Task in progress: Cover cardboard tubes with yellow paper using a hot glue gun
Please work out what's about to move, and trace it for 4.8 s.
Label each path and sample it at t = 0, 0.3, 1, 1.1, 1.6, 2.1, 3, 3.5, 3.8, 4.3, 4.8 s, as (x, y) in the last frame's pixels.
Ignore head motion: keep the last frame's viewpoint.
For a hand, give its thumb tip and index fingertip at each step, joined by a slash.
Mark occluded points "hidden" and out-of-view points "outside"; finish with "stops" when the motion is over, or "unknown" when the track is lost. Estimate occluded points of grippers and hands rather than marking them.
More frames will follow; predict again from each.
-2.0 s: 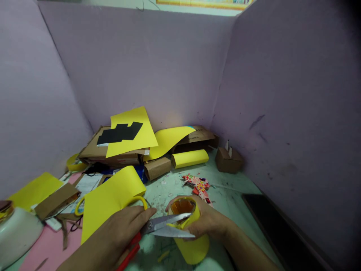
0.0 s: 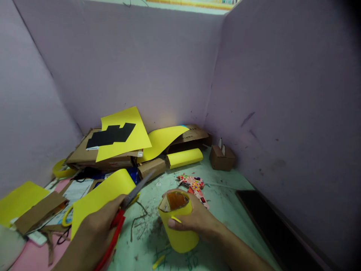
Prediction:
scissors with red and yellow handles: (121, 209) (117, 206) (124, 215) (121, 213) (121, 213) (115, 224) stops
yellow paper-covered cardboard tube: (178, 221) (176, 209) (170, 210) (170, 210) (168, 210) (172, 202) (183, 194) (193, 188) (187, 193) (178, 202) (182, 213)
bare brown cardboard tube: (151, 169) (151, 169) (151, 169) (151, 169) (151, 169) (151, 169) (141, 208) (130, 208) (96, 200) (130, 210) (155, 218)
left hand: (120, 212)/(130, 200) (120, 210)/(123, 201) (122, 217)/(125, 209) (120, 216)/(122, 211) (124, 209)/(124, 203) (146, 185)/(147, 173) (149, 221)/(144, 203) (128, 222)/(127, 193) (96, 208)/(92, 189) unknown
right hand: (167, 228)/(164, 203) (166, 229)/(165, 193) (162, 227)/(161, 201) (162, 227)/(160, 202) (161, 230)/(159, 204) (162, 222)/(163, 198) (170, 206)/(176, 195) (182, 193)/(183, 181) unknown

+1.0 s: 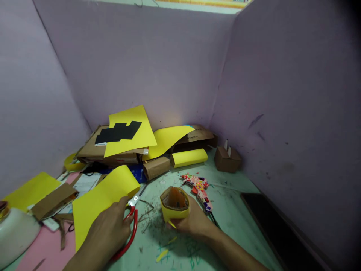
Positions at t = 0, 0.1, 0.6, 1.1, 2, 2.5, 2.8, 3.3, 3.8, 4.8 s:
scissors with red and yellow handles: (130, 209) (127, 207) (128, 206) (123, 216) stops
yellow paper-covered cardboard tube: (174, 207) (174, 207) (173, 207) (176, 199) (187, 192) (198, 187) (192, 192) (182, 200) (186, 210) (181, 184)
bare brown cardboard tube: (157, 167) (157, 167) (157, 167) (157, 167) (147, 204) (138, 203) (107, 193) (136, 205) (160, 215) (152, 179)
left hand: (128, 210)/(130, 203) (126, 209)/(128, 205) (130, 203)/(129, 198) (151, 182)/(152, 170) (155, 216)/(150, 199) (136, 214)/(134, 188) (107, 200)/(102, 182) unknown
right hand: (166, 223)/(165, 197) (166, 222)/(164, 199) (165, 226)/(163, 201) (166, 218)/(167, 195) (175, 203)/(181, 192) (186, 191)/(187, 179) unknown

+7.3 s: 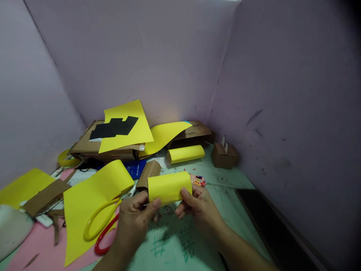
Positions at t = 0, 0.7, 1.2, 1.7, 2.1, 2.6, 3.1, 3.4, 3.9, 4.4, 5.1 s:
yellow paper-covered cardboard tube: (170, 187) (149, 176) (136, 179) (137, 180) (142, 184) (145, 185) (148, 185) (147, 186) (145, 185) (143, 183) (154, 187)
floral patterned hot glue gun: (198, 181) (191, 185) (192, 182) (184, 181) (179, 193) (178, 196) (171, 204) (171, 203) (182, 192) (186, 183) (191, 178)
left hand: (159, 198)/(161, 206) (142, 193)/(147, 194) (125, 197)/(133, 197) (124, 199)/(135, 196) (127, 203)/(139, 198) (128, 206)/(141, 205) (132, 207)/(141, 215) (131, 206)/(142, 212) (129, 206)/(141, 204) (129, 201)/(138, 200) (147, 202)/(148, 193)
right hand: (179, 188)/(173, 191) (191, 177)/(191, 183) (190, 188)/(201, 197) (181, 196)/(180, 192) (180, 208)/(173, 193) (180, 207)/(171, 193) (176, 217)/(165, 204) (176, 216)/(163, 205) (181, 204)/(179, 198) (185, 194)/(186, 195) (191, 184)/(199, 195)

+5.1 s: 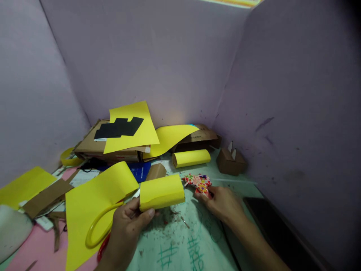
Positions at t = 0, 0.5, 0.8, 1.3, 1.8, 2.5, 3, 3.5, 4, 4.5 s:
yellow paper-covered cardboard tube: (162, 192) (167, 197) (170, 198) (176, 203) (174, 204) (174, 198) (175, 198) (179, 205) (179, 209) (183, 213)
left hand: (156, 209)/(156, 198) (162, 214)/(163, 204) (164, 217)/(165, 205) (170, 221)/(171, 208) (166, 213)/(169, 213) (166, 209)/(164, 207) (164, 207)/(163, 203) (169, 218)/(159, 190) (164, 207)/(166, 201) (176, 215)/(176, 209)
right hand: (198, 190)/(206, 202) (203, 185)/(206, 191) (185, 217)/(187, 183) (180, 214)/(190, 182) (179, 206)/(188, 184) (188, 201)/(193, 183) (186, 212)/(190, 180) (190, 202)/(187, 184) (197, 203)/(189, 182) (192, 199)/(188, 188)

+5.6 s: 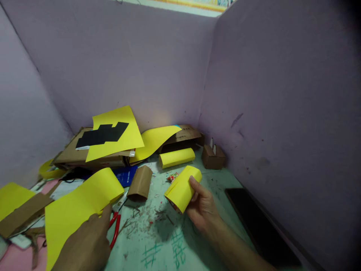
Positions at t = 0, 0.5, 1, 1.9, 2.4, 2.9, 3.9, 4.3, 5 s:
scissors with red and yellow handles: (115, 212) (99, 199) (121, 216) (138, 223) (140, 224) (141, 221) (143, 222) (143, 223) (146, 222)
yellow paper-covered cardboard tube: (183, 189) (183, 189) (187, 186) (189, 188) (189, 189) (189, 188) (186, 194) (181, 199) (180, 201)
left hand: (98, 232)/(112, 212) (95, 205)/(93, 197) (131, 221)/(128, 200) (139, 228)/(145, 202) (137, 232)/(144, 203) (137, 231)/(145, 205) (134, 229)/(147, 204) (131, 234)/(143, 205) (132, 231)/(143, 203)
right hand: (189, 175)/(182, 175) (189, 176)/(183, 175) (193, 176)/(190, 172) (194, 178)/(192, 169) (194, 180)/(191, 170) (195, 181)/(192, 169) (190, 187)/(191, 173) (184, 196)/(187, 178) (184, 200)/(184, 180)

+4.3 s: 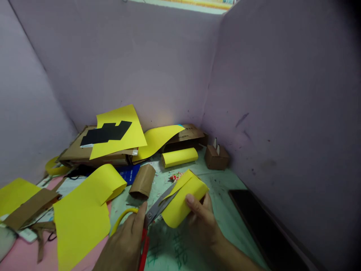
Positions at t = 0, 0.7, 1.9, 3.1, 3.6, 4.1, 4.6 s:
scissors with red and yellow handles: (146, 221) (148, 220) (146, 220) (141, 221) (112, 214) (119, 220) (127, 226)
yellow paper-covered cardboard tube: (184, 199) (183, 201) (175, 209) (174, 208) (181, 196) (178, 204) (169, 208)
left hand: (134, 232)/(145, 204) (135, 230)/(146, 201) (134, 228)/(142, 200) (134, 228)/(141, 199) (109, 222)/(111, 227) unknown
right hand: (187, 196)/(190, 178) (187, 200)/(187, 179) (178, 208)/(179, 186) (181, 204)/(179, 185) (190, 185)/(183, 180) (187, 194)/(180, 186) (167, 232)/(171, 186)

